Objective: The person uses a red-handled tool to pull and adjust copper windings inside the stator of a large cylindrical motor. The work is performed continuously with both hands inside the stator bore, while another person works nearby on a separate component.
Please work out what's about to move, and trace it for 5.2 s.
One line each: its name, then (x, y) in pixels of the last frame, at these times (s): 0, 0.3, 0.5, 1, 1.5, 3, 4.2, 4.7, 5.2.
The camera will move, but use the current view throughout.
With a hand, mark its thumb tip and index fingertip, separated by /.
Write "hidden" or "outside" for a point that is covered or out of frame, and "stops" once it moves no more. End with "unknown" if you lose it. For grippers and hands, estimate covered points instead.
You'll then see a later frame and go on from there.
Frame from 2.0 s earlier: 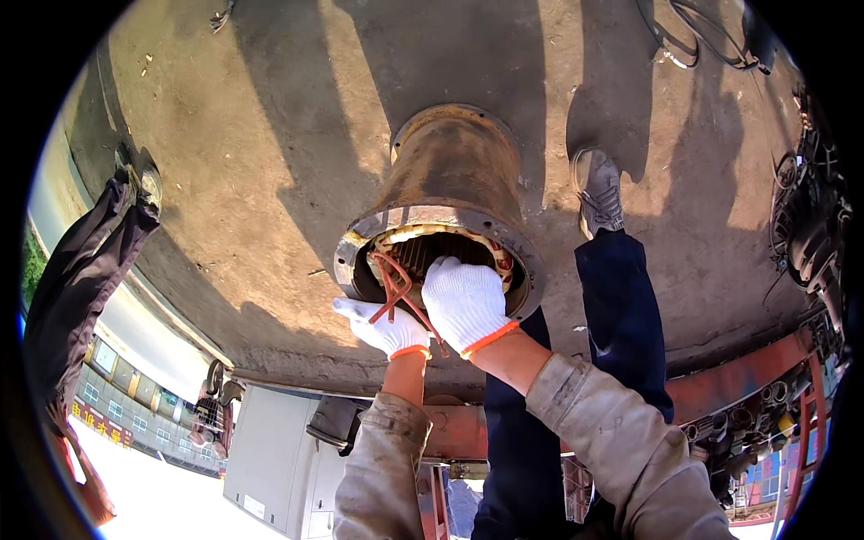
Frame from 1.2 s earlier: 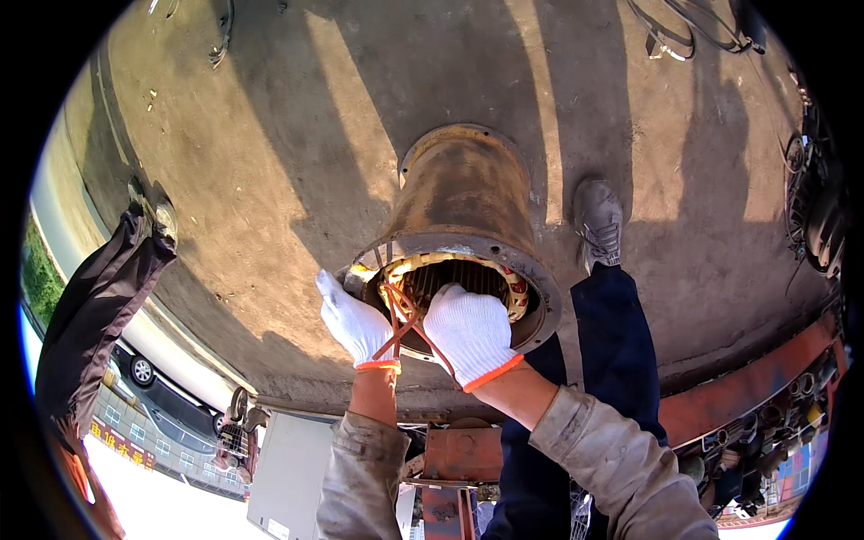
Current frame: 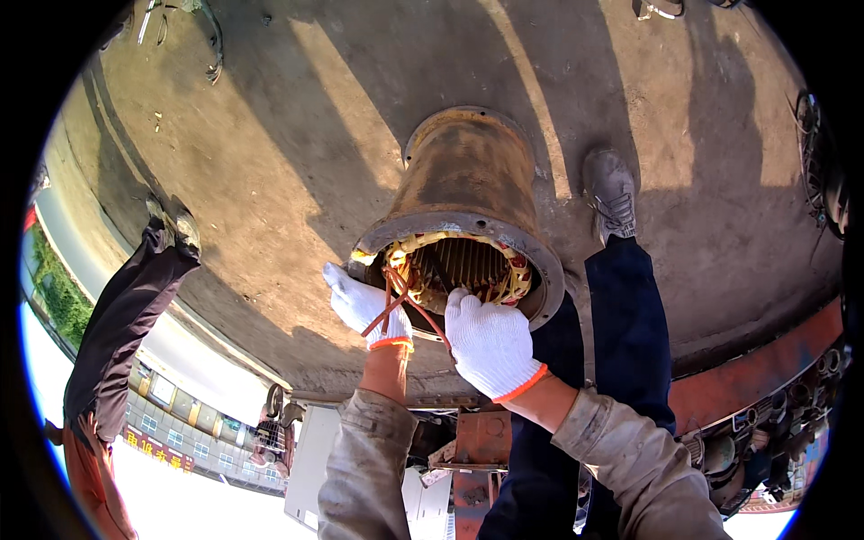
thin dark metal hand tool: (443, 278) (445, 296) (443, 279) (444, 293) (441, 297) hidden hidden hidden hidden
left hand: (324, 267)/(366, 266) (319, 265)/(364, 272) (322, 263)/(366, 263) (324, 264)/(358, 260) (320, 265)/(363, 260) (317, 266)/(341, 260) (323, 267)/(333, 259) (328, 256)/(342, 241) (326, 254)/(334, 240)
right hand: (466, 331)/(469, 304) (476, 347)/(478, 319) (468, 326)/(472, 304) (470, 341)/(472, 316) (463, 328)/(468, 310) (438, 293)/(448, 279) (438, 287)/(445, 276) (445, 282)/(448, 275) (437, 261)/(443, 259)

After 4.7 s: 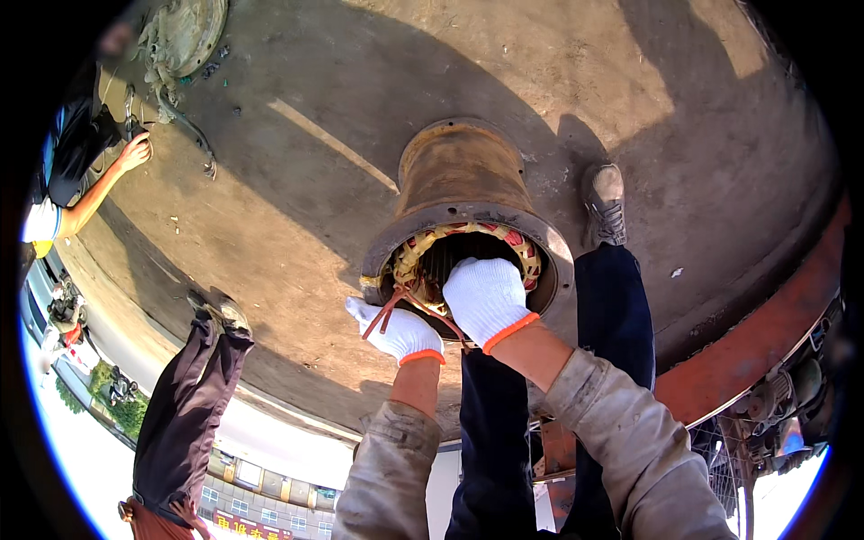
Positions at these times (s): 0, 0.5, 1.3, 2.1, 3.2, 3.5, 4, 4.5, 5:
thin dark metal hand tool: hidden hidden (447, 287) (441, 304) (439, 299) (436, 290) (437, 272) (437, 273) hidden
left hand: (352, 301)/(364, 285) (350, 301)/(358, 288) (312, 230)/(347, 233) (312, 234)/(348, 238) (311, 235)/(343, 238) (312, 233)/(348, 236) (312, 231)/(345, 238) (318, 229)/(356, 238) (319, 226)/(348, 232)
right hand: (468, 294)/(470, 286) (454, 276)/(460, 273) (474, 339)/(476, 317) (471, 353)/(473, 330) (472, 349)/(475, 323) (461, 338)/(465, 318) (453, 324)/(461, 310) (457, 321)/(464, 308) (437, 286)/(444, 278)

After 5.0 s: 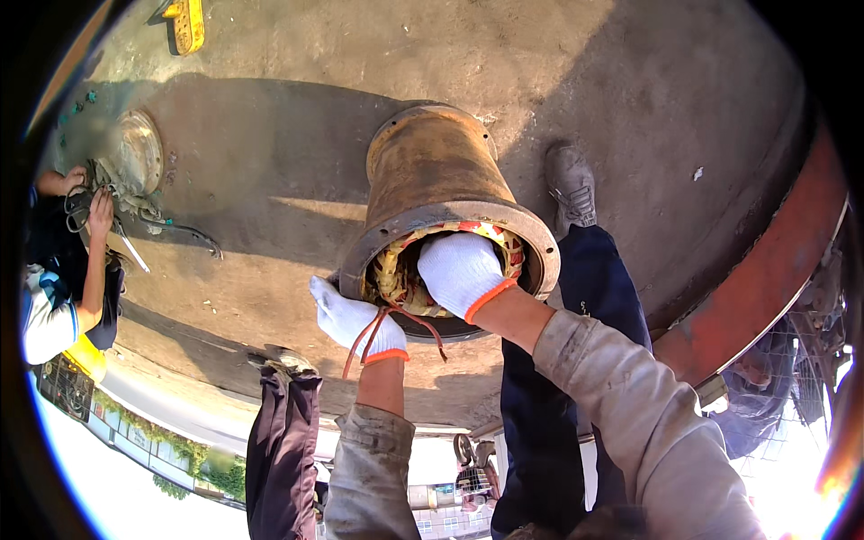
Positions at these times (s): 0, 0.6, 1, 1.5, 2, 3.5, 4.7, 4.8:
rusty cylindrical motor stator: (443, 211) (435, 217) (433, 218) (424, 217) (430, 222) (438, 212) (430, 209) (443, 207)
left hand: (302, 281)/(337, 270) (302, 288)/(332, 277) (297, 291)/(324, 280) (300, 285)/(326, 275) (298, 291)/(325, 280) (302, 288)/(323, 277) (302, 281)/(312, 275) (302, 282)/(316, 276)
right hand: (436, 285)/(441, 275) (435, 291)/(439, 275) (433, 296)/(438, 282) (432, 284)/(435, 274) (449, 310)/(452, 298) (433, 294)/(438, 278) (435, 313)/(437, 301) (435, 307)/(438, 297)

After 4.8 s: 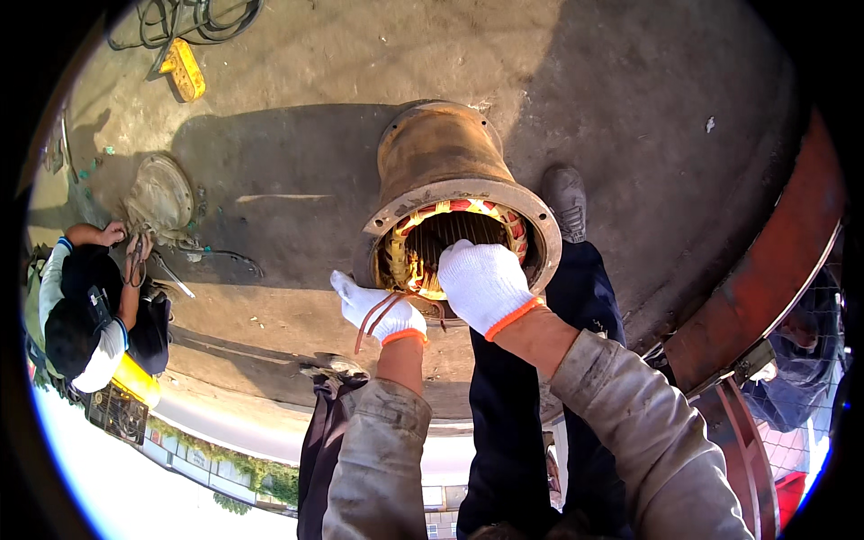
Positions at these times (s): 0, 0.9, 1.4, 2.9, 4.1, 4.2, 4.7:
rusty cylindrical motor stator: (454, 194) (441, 208) (441, 206) (446, 197) (438, 208) (437, 207) (442, 199)
left hand: (328, 281)/(344, 275) (341, 291)/(326, 280) (329, 285)/(335, 280) (333, 278)/(340, 277) (326, 286)/(330, 277) (323, 285)/(331, 275) (335, 291)/(338, 277)
right hand: (457, 290)/(459, 281) (442, 274)/(446, 263) (451, 292)/(454, 277) (480, 318)/(473, 287) (464, 322)/(465, 305) (466, 327)/(466, 308) (465, 313)/(462, 288)

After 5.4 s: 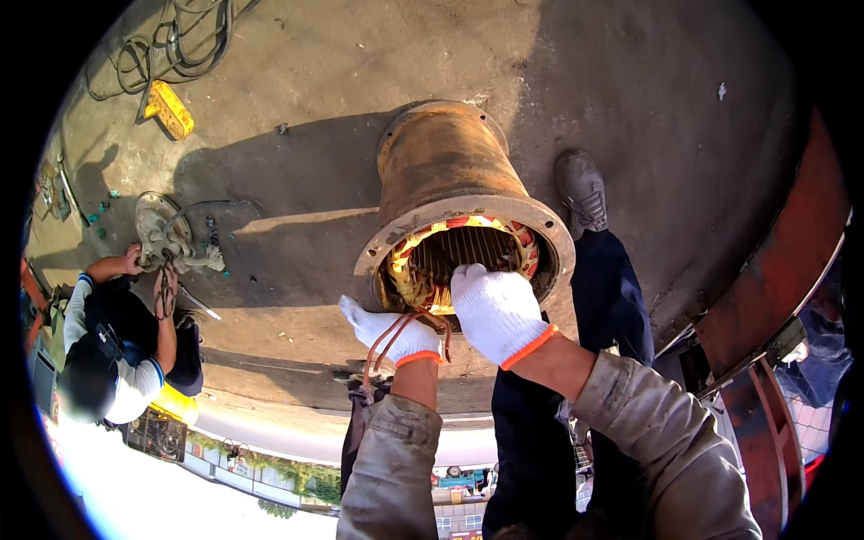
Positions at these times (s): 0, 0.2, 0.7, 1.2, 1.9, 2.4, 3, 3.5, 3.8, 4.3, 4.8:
thin dark metal hand tool: hidden hidden hidden hidden hidden (452, 273) (443, 266) (452, 286) (453, 285) (433, 276) hidden
left hand: (348, 303)/(352, 287) (347, 304)/(346, 289) (335, 301)/(349, 285) (347, 298)/(347, 288) (354, 302)/(356, 284) (358, 293)/(355, 276) (348, 296)/(348, 286) (355, 299)/(352, 286) (351, 293)/(350, 280) (357, 298)/(349, 288) (344, 294)/(361, 270)
right hand: (470, 306)/(471, 285) (468, 306)/(471, 283) (452, 270)/(455, 256) (453, 278)/(455, 263) (465, 287)/(465, 266) (490, 324)/(485, 293) (480, 306)/(476, 285) (495, 334)/(487, 301) (494, 325)/(486, 295) (477, 327)/(467, 292) (463, 296)/(463, 274)

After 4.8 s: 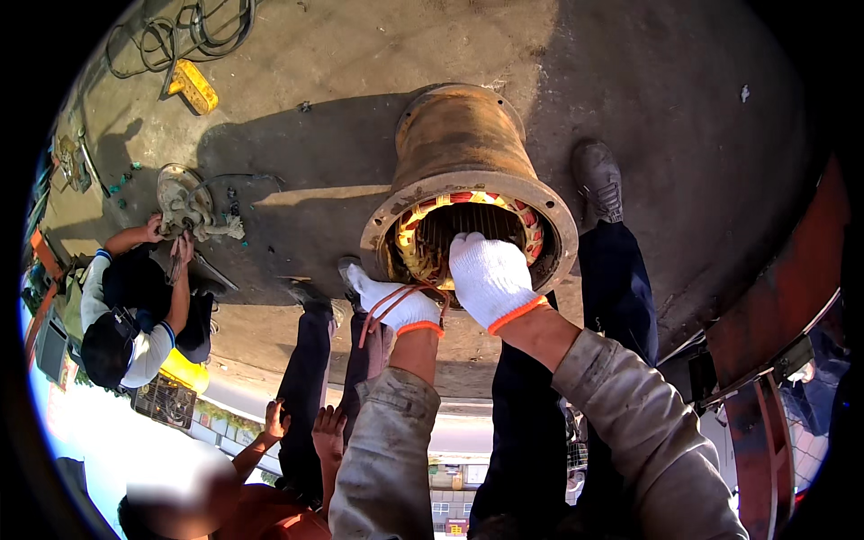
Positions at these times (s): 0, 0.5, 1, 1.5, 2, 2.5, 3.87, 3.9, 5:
left hand: (354, 273)/(373, 252) (350, 270)/(364, 249) (345, 266)/(366, 244) (344, 276)/(363, 250) (351, 272)/(364, 252) (342, 275)/(358, 257) (329, 250)/(347, 234) (322, 244)/(345, 228) (315, 233)/(339, 224)
right hand: (468, 281)/(469, 260) (450, 255)/(452, 240) (443, 243)/(450, 238) (462, 302)/(467, 282) (461, 286)/(463, 271) (464, 281)/(469, 263) (473, 309)/(472, 285) stops

